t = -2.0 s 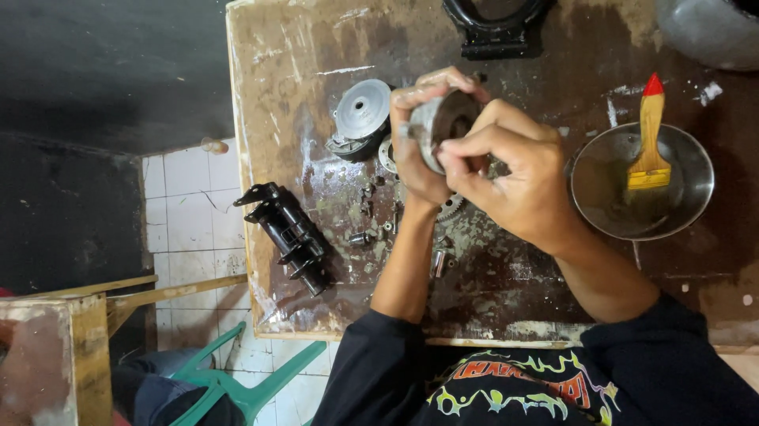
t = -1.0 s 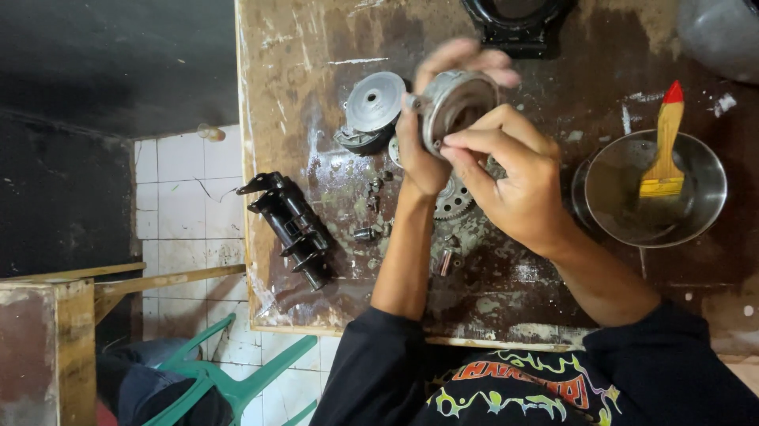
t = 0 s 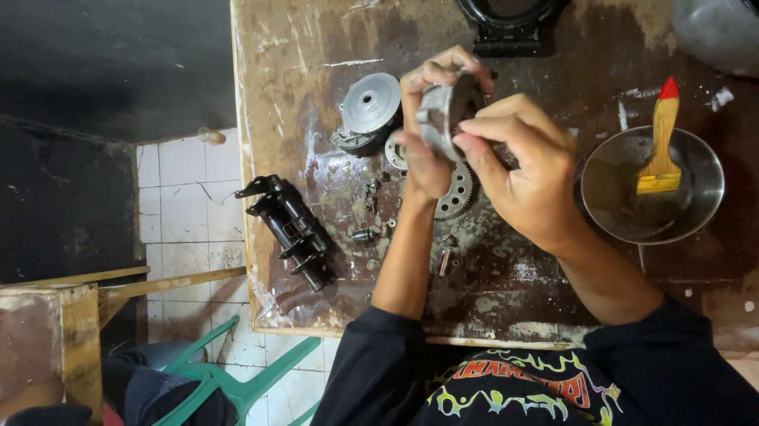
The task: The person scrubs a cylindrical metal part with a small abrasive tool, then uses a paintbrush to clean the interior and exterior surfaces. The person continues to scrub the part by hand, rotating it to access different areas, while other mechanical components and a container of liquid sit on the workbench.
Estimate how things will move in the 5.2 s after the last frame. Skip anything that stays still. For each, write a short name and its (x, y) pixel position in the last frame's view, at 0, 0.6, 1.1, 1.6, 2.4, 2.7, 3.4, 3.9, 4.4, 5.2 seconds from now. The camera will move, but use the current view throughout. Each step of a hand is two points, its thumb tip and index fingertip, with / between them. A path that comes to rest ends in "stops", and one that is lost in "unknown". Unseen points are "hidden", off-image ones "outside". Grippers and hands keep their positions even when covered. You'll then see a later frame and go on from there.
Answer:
round metal housing with mounting ears: (451, 116) (454, 108) (424, 105) (429, 110) (443, 116) (427, 117) (444, 109) (446, 114) (448, 115) (433, 124)
small piece of reddish sandpaper: (457, 130) (439, 132) (434, 144) (432, 146) (427, 148) (425, 157) (437, 140) (442, 139) (438, 146) (439, 164)
left hand: (398, 138)/(450, 81) (403, 94)/(454, 74) (368, 116)/(413, 62) (376, 123)/(417, 52) (401, 115)/(443, 91) (380, 116)/(416, 96) (418, 101)/(452, 75) (424, 98)/(454, 87) (416, 101)/(452, 80) (386, 113)/(422, 104)
right hand: (462, 133)/(474, 124) (455, 143)/(444, 124) (444, 148)/(444, 133) (445, 152)/(444, 137) (436, 153)/(440, 142) (435, 166)/(433, 151) (443, 137)/(450, 126) (444, 140)/(449, 132) (441, 146)/(444, 137) (450, 170)/(445, 163)

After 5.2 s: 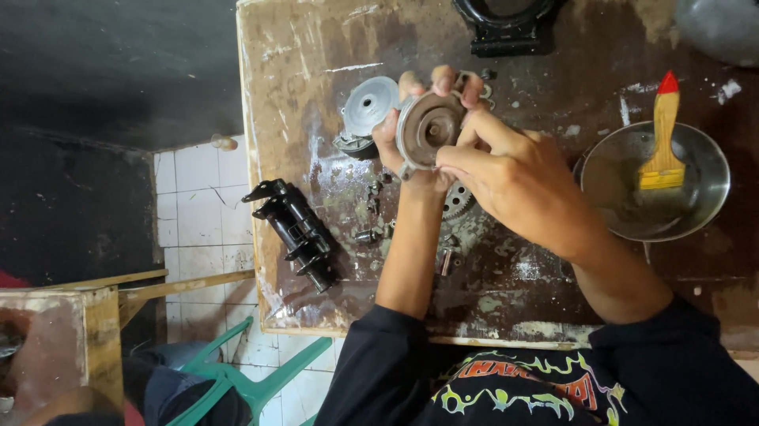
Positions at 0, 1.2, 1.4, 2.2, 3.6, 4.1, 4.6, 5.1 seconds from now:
round metal housing with mounting ears: (432, 128) (424, 114) (425, 113) (421, 126) (434, 126) (431, 127) (433, 128) (426, 119)
small piece of reddish sandpaper: (438, 167) (441, 150) (441, 150) (435, 155) (431, 164) (429, 167) (428, 169) (440, 151)
left hand: (386, 118)/(419, 109) (381, 96)/(430, 85) (384, 93)/(429, 82) (375, 118)/(424, 97) (392, 126)/(438, 100) (386, 130)/(429, 96) (395, 150)/(431, 99) (397, 125)/(414, 78)
right hand: (449, 173)/(444, 166) (452, 162)/(443, 141) (453, 160)/(446, 144) (445, 159)/(447, 149) (445, 173)/(444, 160) (446, 176)/(439, 164) (433, 183)/(437, 175) (461, 159)/(449, 146)

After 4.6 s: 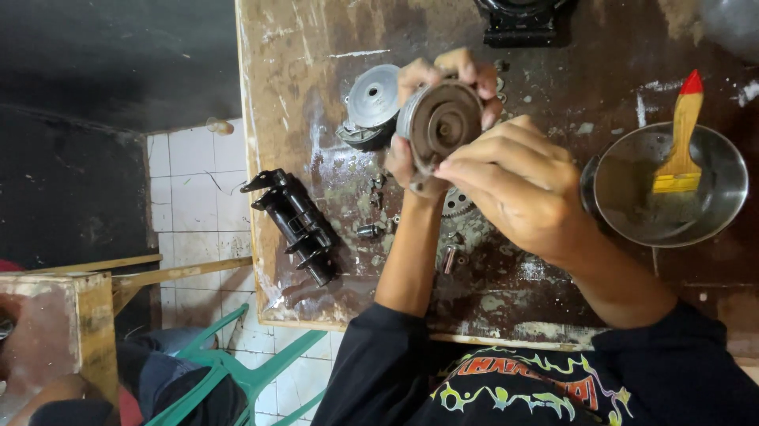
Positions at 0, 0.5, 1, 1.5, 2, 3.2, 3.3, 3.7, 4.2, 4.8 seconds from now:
round metal housing with mounting ears: (441, 125) (433, 115) (427, 120) (437, 119) (424, 122) (423, 126) (421, 124) (427, 127) (425, 137) (439, 132)
small piece of reddish sandpaper: (434, 169) (447, 150) (447, 156) (444, 162) (417, 168) (445, 158) (435, 162) (437, 163) (435, 170) (433, 169)
left hand: (400, 148)/(440, 94) (403, 121)/(422, 71) (391, 127)/(418, 87) (425, 127)/(413, 82) (381, 122)/(421, 60) (388, 140)/(409, 95) (380, 133)/(404, 86) (389, 136)/(413, 93) (385, 149)/(403, 102) (399, 131)/(430, 108)
right hand: (438, 183)/(444, 176) (469, 158)/(457, 145) (461, 162)/(456, 151) (456, 164)/(455, 155) (435, 174)/(429, 163) (453, 159)/(456, 149) (454, 165)/(449, 151) (451, 171)/(446, 154) (448, 172)/(449, 159) (442, 177)/(446, 165)

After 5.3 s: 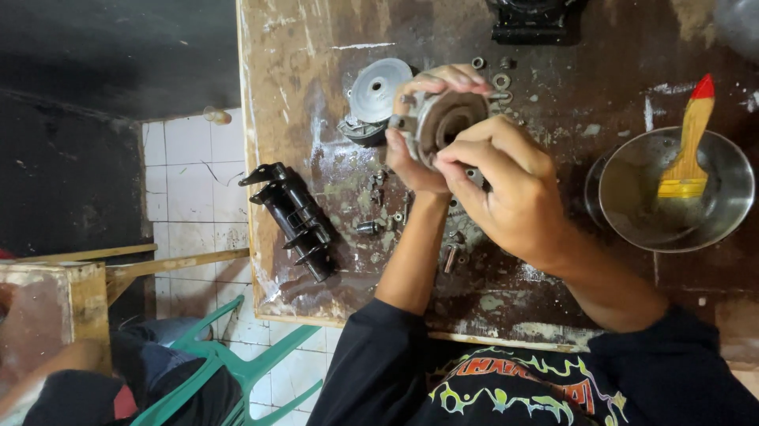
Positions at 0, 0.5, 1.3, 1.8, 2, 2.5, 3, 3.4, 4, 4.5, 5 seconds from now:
round metal housing with mounting ears: (448, 125) (480, 106) (475, 112) (490, 108) (464, 104) (447, 110) (447, 124) (450, 120) (448, 121) (452, 115) (438, 120)
small piece of reddish sandpaper: (434, 160) (454, 135) (453, 142) (467, 136) (449, 140) (452, 148) (442, 164) (436, 160) (451, 165) (458, 153) (445, 162)
left hand: (386, 135)/(445, 100) (392, 84)/(483, 69) (414, 118)/(480, 87) (436, 93)/(479, 73) (406, 110)/(468, 60) (394, 126)/(445, 67) (405, 158)/(442, 96) (412, 154)/(449, 97) (417, 153)/(446, 92) (402, 132)/(445, 78) (386, 145)/(432, 94)
right hand: (441, 170)/(449, 156) (462, 139)/(464, 128) (460, 150)/(462, 138) (472, 144)/(476, 128) (466, 147)/(458, 136) (461, 151)/(459, 136) (451, 164)/(453, 156) (441, 169)/(444, 157) (465, 165)/(463, 153) (484, 161)/(468, 145) (458, 174)/(449, 158)

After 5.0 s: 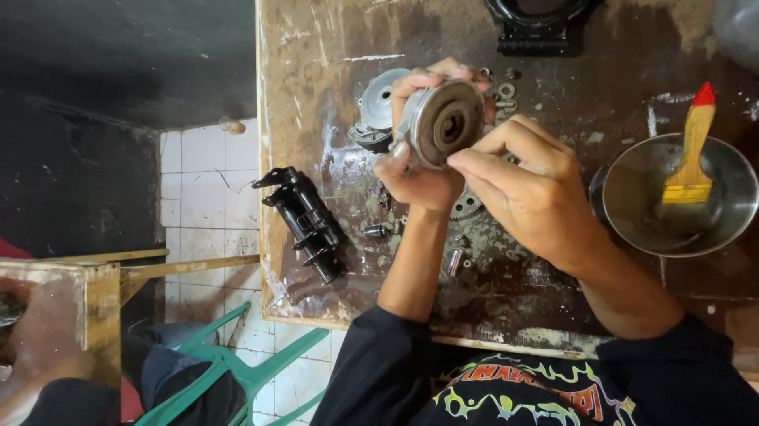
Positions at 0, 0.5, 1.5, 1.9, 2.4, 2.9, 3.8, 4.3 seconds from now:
round metal housing with mounting ears: (442, 123) (448, 128) (450, 140) (457, 147) (492, 145) (474, 121) (485, 125) (492, 94)
small piece of reddish sandpaper: (449, 163) (442, 165) (463, 164) (479, 150) (548, 142) (522, 103) (501, 104) hidden
left hand: (393, 147)/(437, 98) (397, 149)/(444, 104) (439, 167)/(449, 98) (468, 182)/(457, 112) (458, 176)/(498, 96) (423, 82)/(511, 90) (440, 82)/(504, 93) (462, 69)/(512, 84)
right hand: (462, 175)/(453, 159) (451, 180)/(451, 164) (477, 168)/(481, 159) (496, 145)/(492, 142) (543, 105)/(547, 105) (522, 110)/(529, 93) (511, 109)/(514, 106) (505, 105)/(505, 99)

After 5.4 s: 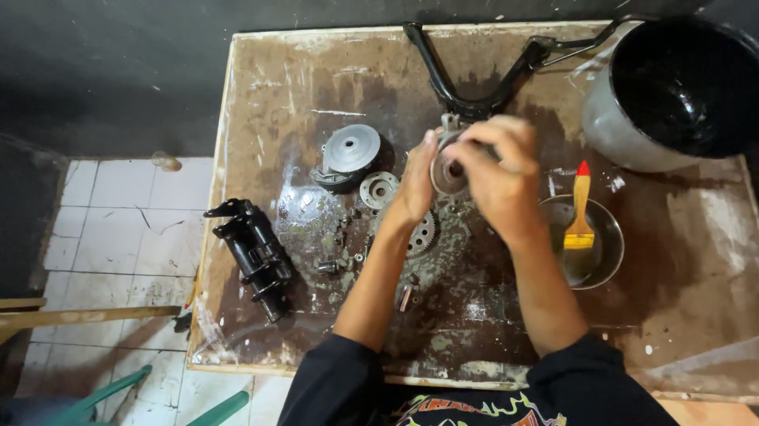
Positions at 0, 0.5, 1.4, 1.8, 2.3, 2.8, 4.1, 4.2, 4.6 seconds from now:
round metal housing with mounting ears: (451, 163) (440, 157) (444, 143) (438, 133) (446, 136) (445, 155) (441, 144) (437, 148) (444, 155)
small piece of reddish sandpaper: hidden hidden (432, 172) (416, 180) (451, 136) (459, 139) (434, 147) (442, 143) hidden
left hand: (427, 130)/(467, 138) (408, 130)/(453, 129) (402, 124)/(457, 119) (387, 121)/(449, 97) (395, 121)/(452, 100) (413, 126)/(465, 131) (402, 133)/(449, 127) (402, 134)/(446, 126) (413, 133)/(457, 127)
right hand: (458, 161)/(447, 157) (469, 146)/(460, 139) (431, 175)/(425, 167) (431, 179)/(428, 169) (458, 138)/(465, 130) (459, 141)/(462, 134) (437, 167)/(435, 154) (436, 163)/(445, 139) (463, 138)/(458, 105)

